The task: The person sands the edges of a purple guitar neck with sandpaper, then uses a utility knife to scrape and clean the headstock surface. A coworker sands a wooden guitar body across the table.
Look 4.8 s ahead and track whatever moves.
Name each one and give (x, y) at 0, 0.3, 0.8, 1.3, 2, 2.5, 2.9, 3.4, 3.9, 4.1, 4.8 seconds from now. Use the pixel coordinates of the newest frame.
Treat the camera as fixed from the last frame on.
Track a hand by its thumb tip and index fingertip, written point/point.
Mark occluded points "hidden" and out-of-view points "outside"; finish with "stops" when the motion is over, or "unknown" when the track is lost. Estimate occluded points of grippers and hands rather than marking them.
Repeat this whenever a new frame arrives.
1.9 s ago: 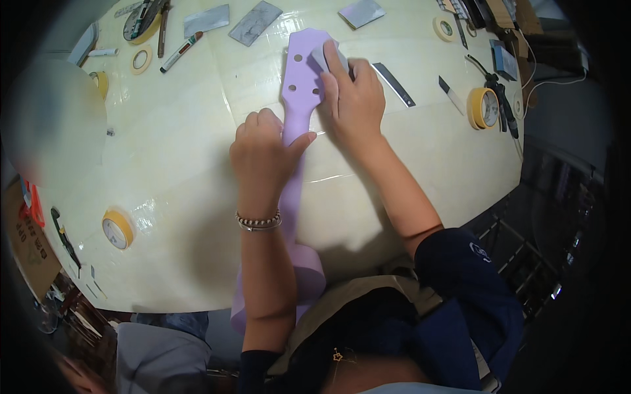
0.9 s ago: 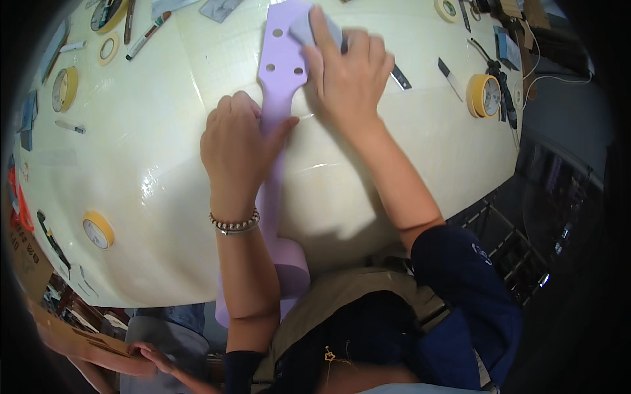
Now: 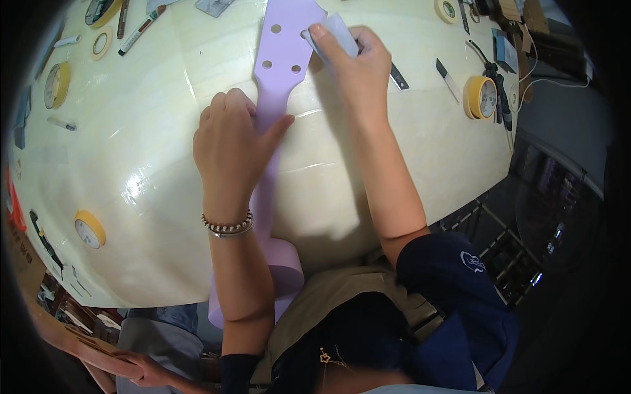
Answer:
purple ukulele: (266, 165) (265, 166) (268, 170) (269, 171) (269, 174) (268, 177) (277, 177) (271, 200) (264, 148) (242, 179) (98, 305)
gray sandpaper pad: (333, 37) (336, 27) (343, 39) (368, 2) (337, 7) (333, 22) outside hidden hidden hidden hidden
left hand: (284, 120)/(247, 119) (281, 119)/(245, 120) (286, 120)/(247, 121) (286, 119)/(249, 118) (291, 123)/(252, 119) (287, 118)/(249, 115) (297, 117)/(260, 112) (310, 105)/(271, 85) (313, 119)/(282, 100) (289, 177)/(242, 148) outside
right hand: (309, 30)/(332, 47) (312, 17)/(334, 39) (320, 25)/(341, 45) outside (307, 3)/(337, 22) (313, 12)/(337, 34) outside outside outside unknown

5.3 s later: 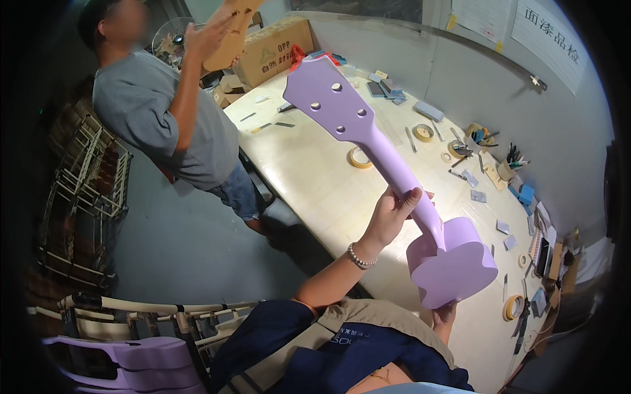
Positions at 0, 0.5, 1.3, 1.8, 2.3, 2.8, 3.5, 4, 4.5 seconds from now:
purple ukulele: (412, 197) (424, 206) (418, 212) (408, 195) (393, 195) (403, 236) (380, 259) (366, 267) (366, 267)
utility blade with taped grip: (506, 288) (506, 288) (506, 288) (506, 288) (506, 288) (506, 288) (501, 283) (470, 259) (465, 269)
marker pen with reddish-brown end: (457, 174) (457, 174) (457, 174) (457, 174) (457, 174) (457, 174) (457, 174) (457, 174) (430, 170)
left hand: (418, 189)/(421, 189) (428, 202)/(436, 195) (434, 207)/(442, 199) (437, 196)/(430, 175) (414, 181)/(410, 163) (441, 249)/(421, 248) (423, 269)/(405, 264) (465, 261)/(461, 260) (427, 174)/(427, 167)

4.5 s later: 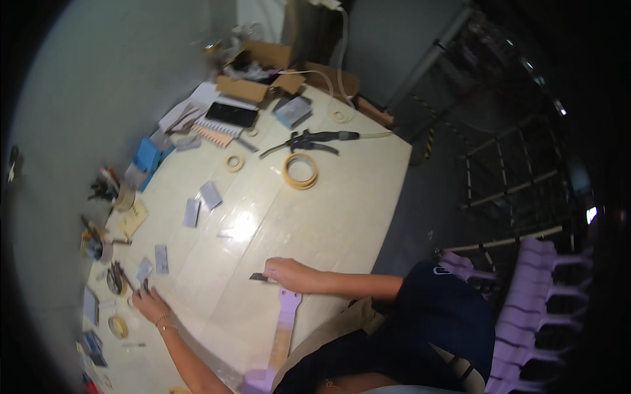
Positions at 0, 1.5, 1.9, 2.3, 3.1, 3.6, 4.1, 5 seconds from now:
purple ukulele: (278, 360) (251, 327) (247, 332) (251, 336) (271, 342) stops
utility blade with taped grip: (262, 277) (316, 337) (321, 330) (337, 306) (322, 344) (322, 343) (329, 316) (306, 278)
marker pen with reddish-brown end: (145, 286) (286, 343) (232, 344) (265, 351) (309, 348) (311, 346) hidden hidden
left hand: (151, 289)/(143, 287) (291, 327)/(287, 334) (234, 330)/(239, 332) (274, 334)/(269, 340) (316, 338)/(311, 333) (320, 338)/(312, 332) (317, 329)/(310, 328) (245, 271)/(251, 268)
right hand: (264, 276)/(269, 275) (311, 334)/(300, 308) (319, 329)/(306, 304) (330, 305)/(319, 281) (319, 330)/(321, 328) (319, 331)/(324, 326) (328, 310)/(328, 312) (311, 277)/(302, 270)

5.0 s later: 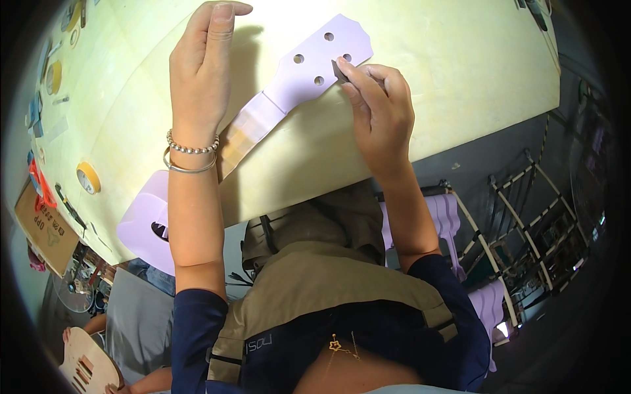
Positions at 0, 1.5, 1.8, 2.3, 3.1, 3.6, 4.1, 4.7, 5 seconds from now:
right hand: (345, 87)/(341, 62) (358, 87)/(342, 64) (358, 91)/(342, 65) (355, 91)/(341, 63) (345, 90)/(332, 66) (350, 91)/(335, 66) (350, 88)/(336, 65) stops

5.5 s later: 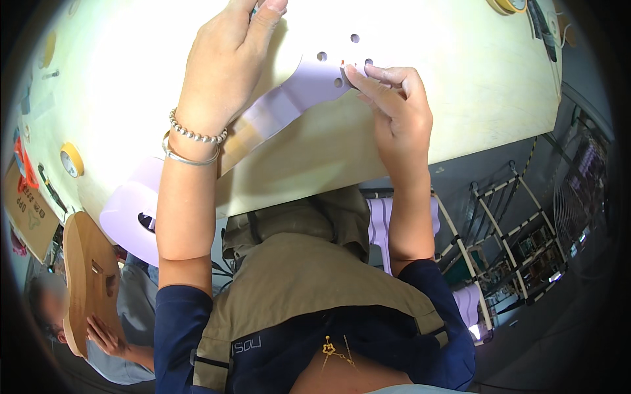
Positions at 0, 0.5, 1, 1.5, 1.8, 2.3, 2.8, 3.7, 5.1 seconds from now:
utility blade with taped grip: (350, 79) (354, 62) (351, 67) (351, 82) (329, 82) (328, 83) (328, 81) (333, 84) (328, 86)
marker pen with reddish-brown end: (255, 10) (314, 51) (317, 59) hidden hidden hidden hidden hidden hidden
left hand: outside/(280, 19) (346, 80)/(323, 51) (349, 87)/(331, 61) outside outside outside outside outside outside/(297, 2)
right hand: (366, 88)/(352, 69) (353, 57)/(362, 61) (350, 62)/(358, 63) (349, 88)/(347, 62) (334, 96)/(329, 72) (337, 94)/(328, 73) (340, 95)/(330, 72) (339, 101)/(332, 75) (340, 101)/(325, 79)

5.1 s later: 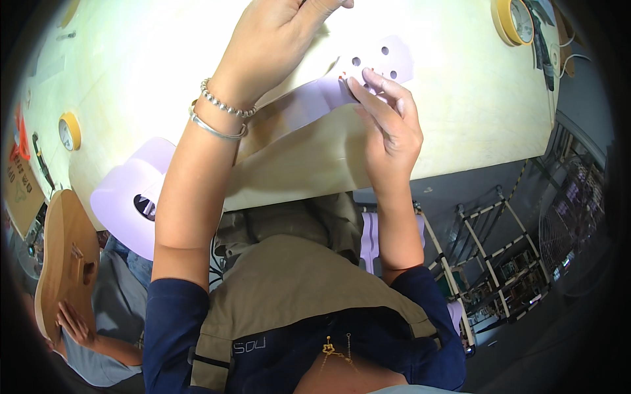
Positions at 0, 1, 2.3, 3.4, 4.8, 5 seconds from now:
utility blade with taped grip: (349, 91) (341, 84) (359, 100) (407, 97) (376, 98) (365, 100)
left hand: outside/(339, 7) outside/(337, 8) outside/(346, 12) (371, 61)/(361, 52) (358, 41)/(337, 39) (363, 34)/(344, 34)
right hand: (356, 106)/(350, 82) (348, 99)/(344, 75) (363, 118)/(359, 92) (402, 98)/(401, 84) (367, 108)/(376, 83) (360, 118)/(365, 88)

